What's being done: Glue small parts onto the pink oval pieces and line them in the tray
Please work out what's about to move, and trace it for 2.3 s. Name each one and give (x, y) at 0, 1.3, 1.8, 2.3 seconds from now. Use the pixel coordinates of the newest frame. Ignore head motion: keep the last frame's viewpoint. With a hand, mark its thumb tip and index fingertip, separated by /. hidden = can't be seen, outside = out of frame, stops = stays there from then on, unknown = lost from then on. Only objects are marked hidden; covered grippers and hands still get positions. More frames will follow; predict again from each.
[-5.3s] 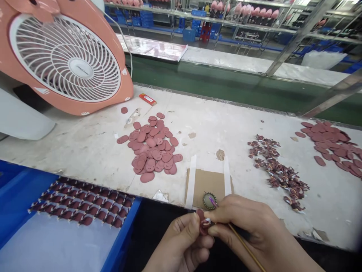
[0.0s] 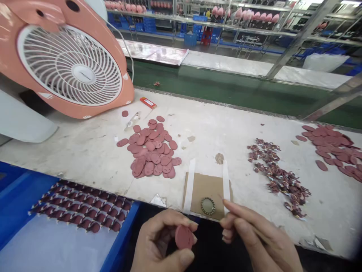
wooden glue applicator with purple tip: (255, 229) hidden (269, 224) hidden
pink oval base: (184, 237) (198, 225) (193, 223) (196, 225)
left hand: (195, 257)/(189, 227) (203, 236)/(202, 217) (197, 229)/(198, 214) (201, 231)/(201, 214)

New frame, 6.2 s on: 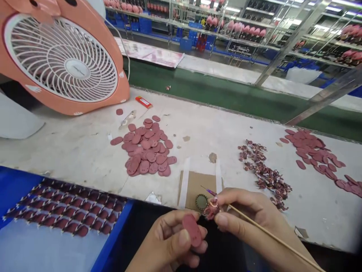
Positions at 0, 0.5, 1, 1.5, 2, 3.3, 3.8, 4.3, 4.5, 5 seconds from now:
wooden glue applicator with purple tip: (257, 226) (251, 246) (244, 244) (244, 242) (242, 239) (234, 239) (228, 233) (221, 227) (225, 230) (235, 235)
pink oval base: (192, 230) (197, 238) (198, 233) (199, 231) (198, 228) (196, 226) (192, 222) (188, 218) (189, 218) (191, 219)
small maroon figurine: (211, 209) (211, 231) (207, 231) (205, 228) (204, 224) (202, 228) (197, 224) (191, 220) (192, 221) (195, 220)
left hand: (194, 229)/(196, 217) (201, 238)/(205, 235) (199, 232)/(204, 233) (200, 227)/(204, 233) (197, 224)/(202, 233) (197, 226)/(203, 235) unknown
right hand: (213, 215)/(209, 210) (212, 236)/(208, 234) (209, 239)/(200, 236) (206, 232)/(201, 238) (209, 231)/(204, 238) (207, 233)/(203, 238) unknown

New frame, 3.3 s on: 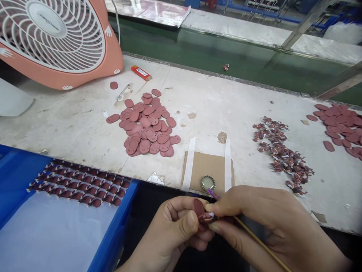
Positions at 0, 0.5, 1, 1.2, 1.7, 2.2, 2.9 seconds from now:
wooden glue applicator with purple tip: (249, 231) (241, 224) (233, 218) (238, 222) (250, 228) (256, 224) (263, 245)
pink oval base: (200, 212) (196, 208) (191, 204) (193, 204) (195, 204) (198, 202) (192, 207)
small maroon figurine: (208, 217) (204, 214) (200, 211) (199, 210) (201, 207) (203, 198) (199, 204)

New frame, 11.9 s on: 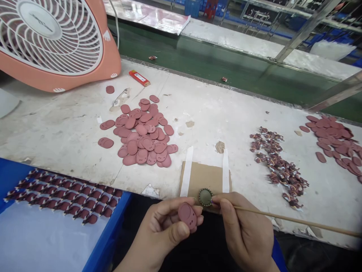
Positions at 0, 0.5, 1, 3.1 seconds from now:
wooden glue applicator with purple tip: (280, 217) (283, 233) (288, 257) hidden
pink oval base: (188, 216) (198, 225) (196, 222) hidden
small maroon figurine: (224, 79) (224, 79) (224, 79) (276, 90)
left hand: (192, 223)/(192, 201) (206, 238)/(202, 211) (203, 232)/(200, 207) unknown

